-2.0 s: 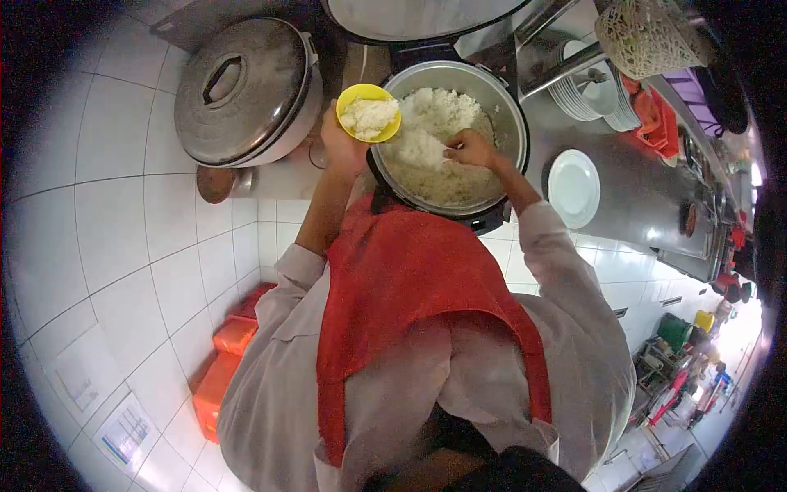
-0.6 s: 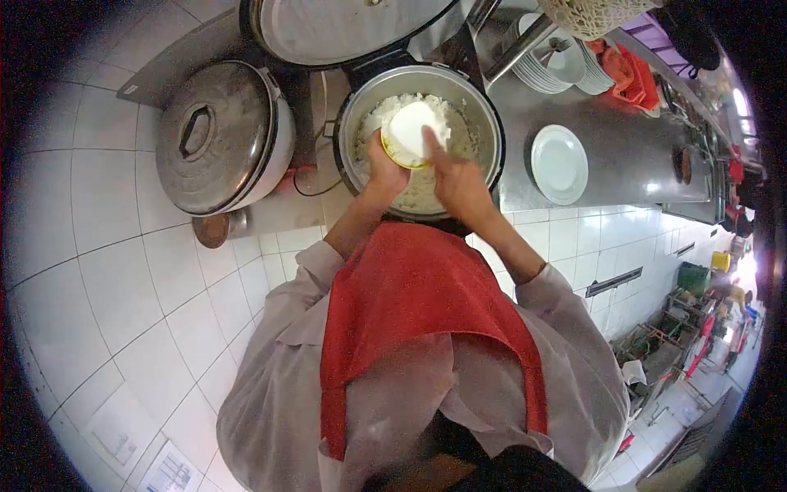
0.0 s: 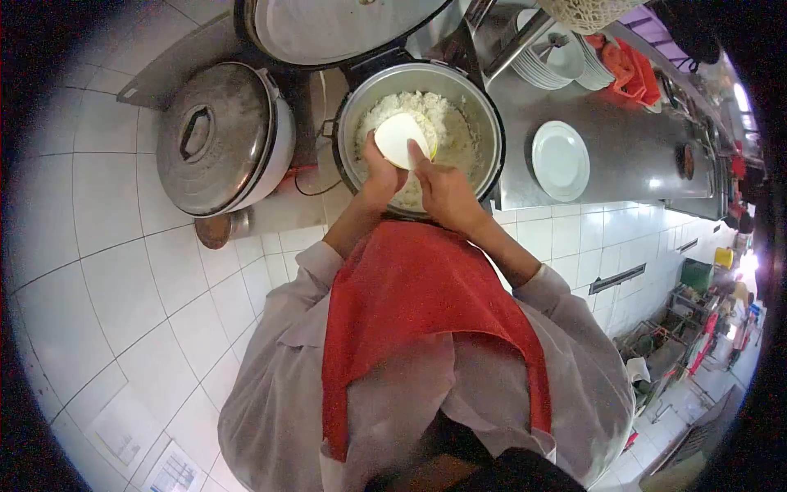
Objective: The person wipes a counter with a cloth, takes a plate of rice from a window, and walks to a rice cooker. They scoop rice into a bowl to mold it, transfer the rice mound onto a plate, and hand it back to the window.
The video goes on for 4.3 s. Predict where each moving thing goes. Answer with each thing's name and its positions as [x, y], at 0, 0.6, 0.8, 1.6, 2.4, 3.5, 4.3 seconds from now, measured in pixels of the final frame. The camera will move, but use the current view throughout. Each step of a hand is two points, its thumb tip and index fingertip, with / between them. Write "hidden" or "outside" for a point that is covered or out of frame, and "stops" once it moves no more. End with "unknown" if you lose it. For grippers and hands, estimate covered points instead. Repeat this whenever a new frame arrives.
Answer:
yellow plastic bowl: [411, 140] [406, 140] [384, 126] [374, 123] [361, 125] [404, 138] [425, 143]
white rice paddle: [402, 141] [410, 134] [464, 113] [454, 129] [444, 136] [409, 138] [455, 114]
molded rice mound: hidden hidden [383, 121] [374, 117] [359, 119] hidden [427, 138]
left hand: [374, 129]/[404, 116] [378, 123]/[403, 110] [349, 112]/[375, 98] [334, 110]/[358, 95] [324, 119]/[344, 102] [375, 128]/[404, 113] [398, 132]/[419, 120]
right hand: [424, 178]/[417, 147] [435, 163]/[427, 137] [477, 138]/[478, 120] [455, 141]/[455, 139] [459, 133]/[457, 134] [430, 176]/[421, 140] [463, 139]/[455, 113]

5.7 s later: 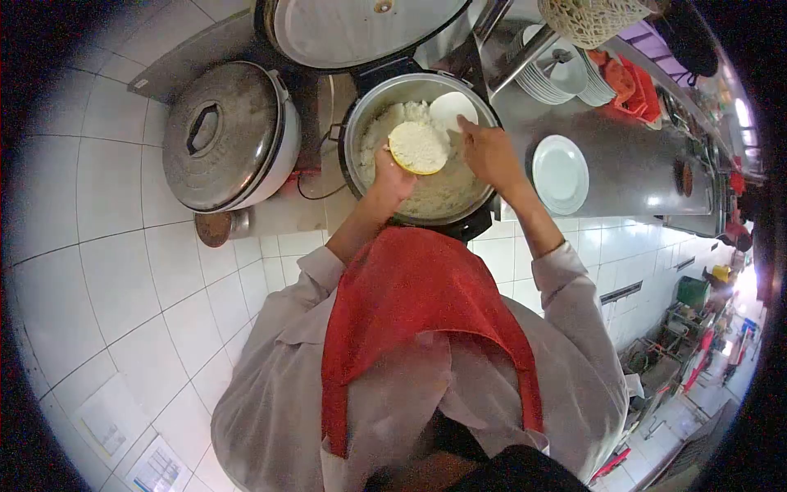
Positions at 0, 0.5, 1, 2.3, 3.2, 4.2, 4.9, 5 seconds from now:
yellow plastic bowl: [418, 149] [402, 139] [419, 154] [418, 142] [451, 154] [594, 192] [481, 222] [479, 227]
white rice paddle: [456, 114] [419, 145] [424, 137] [425, 130] hidden [454, 189] [493, 157] [495, 160]
molded rice mound: [418, 145] [396, 128] hidden hidden [444, 151] [563, 179] stops
left hand: [390, 134]/[416, 124] [379, 128]/[405, 117] [392, 138]/[416, 128] [389, 130]/[410, 122] [433, 134]/[453, 134] [442, 190]/[458, 183] [468, 202]/[484, 194] [455, 170]/[470, 151]
right hand: [463, 146]/[456, 119] [439, 171]/[427, 150] [438, 165]/[427, 141] [440, 166]/[433, 133] [478, 153]/[447, 145] [597, 197]/[601, 186] [484, 217]/[470, 203] [480, 222]/[467, 206]

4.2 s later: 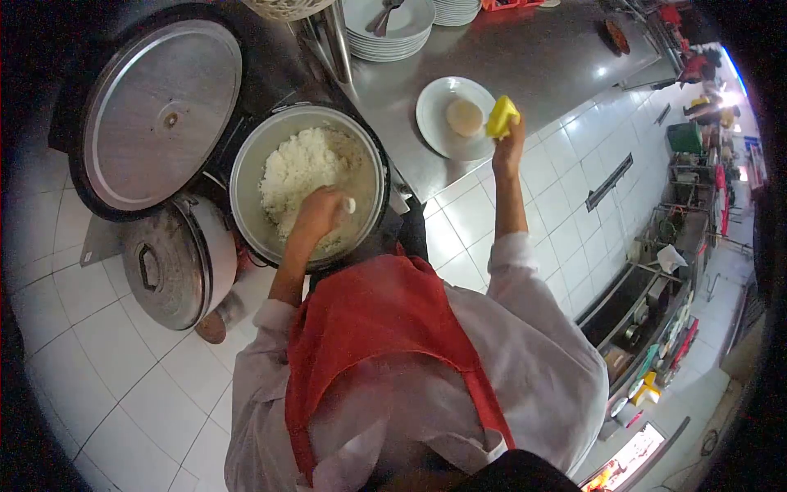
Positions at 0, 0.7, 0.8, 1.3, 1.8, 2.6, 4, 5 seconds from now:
yellow plastic bowl: [500, 117] [364, 237] [365, 243] [399, 268] [434, 229] hidden hidden outside
white rice paddle: [348, 205] [339, 172] [342, 174] [395, 168] [423, 124] [153, 123] hidden outside
rice cooker lid: [162, 117] [162, 117] [162, 117] [169, 115] [301, 184] [310, 180] stops
metal spoon and fork: [385, 16] [385, 16] [385, 16] [385, 16] [385, 16] [385, 16] [473, 66] [433, 108]
left hand: [337, 214]/[348, 199] [343, 228]/[352, 213] [302, 217]/[295, 196] [106, 221]/[104, 208] [293, 285]/[254, 267] unknown
right hand: [504, 120]/[507, 105] [360, 237]/[347, 226] [359, 244]/[346, 231] [396, 262]/[392, 247] [422, 220]/[419, 207] unknown

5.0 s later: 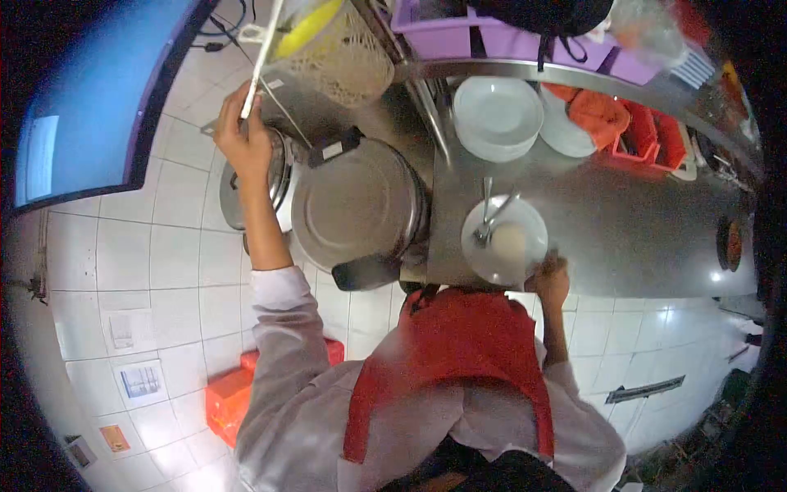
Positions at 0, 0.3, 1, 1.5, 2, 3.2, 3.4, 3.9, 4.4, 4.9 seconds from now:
white rice paddle: [262, 55] [269, 26] [261, 15] [262, 15] [247, 68] hidden hidden hidden hidden hidden
white plate: [504, 239] [505, 240] [489, 340] [481, 432] [493, 433] outside outside outside outside outside
left hand: [250, 96]/[250, 85] [263, 53]/[263, 36] [297, 67]/[295, 53] [310, 38]/[312, 40] [253, 79]/[245, 86] [463, 462]/[471, 459] [481, 477]/[486, 473] outside [540, 490]/[542, 487] outside
right hand: [536, 262]/[552, 255] [518, 269]/[530, 264] [480, 369]/[500, 363] [464, 449]/[483, 447] [471, 447]/[488, 447] outside outside outside outside outside

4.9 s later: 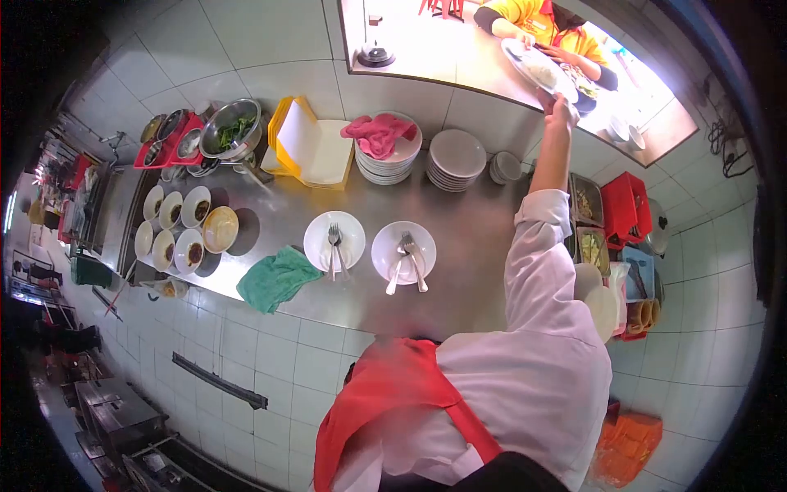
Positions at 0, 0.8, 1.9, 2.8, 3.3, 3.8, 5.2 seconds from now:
metal strainer with red handle: [119, 290] [119, 290] [130, 279] hidden hidden hidden [136, 272]
left hand: [323, 404]/[326, 407] [259, 436]/[260, 437] [182, 415]/[185, 418] [27, 273]/[26, 276] [37, 262]/[43, 249] [99, 339]/[107, 343] [75, 245]/[75, 246]
right hand: [553, 96]/[560, 99] [202, 228]/[204, 224] [129, 281]/[134, 276] [120, 216]/[125, 213] [110, 159]/[110, 147] [126, 138]/[125, 128] [133, 285]/[136, 280]

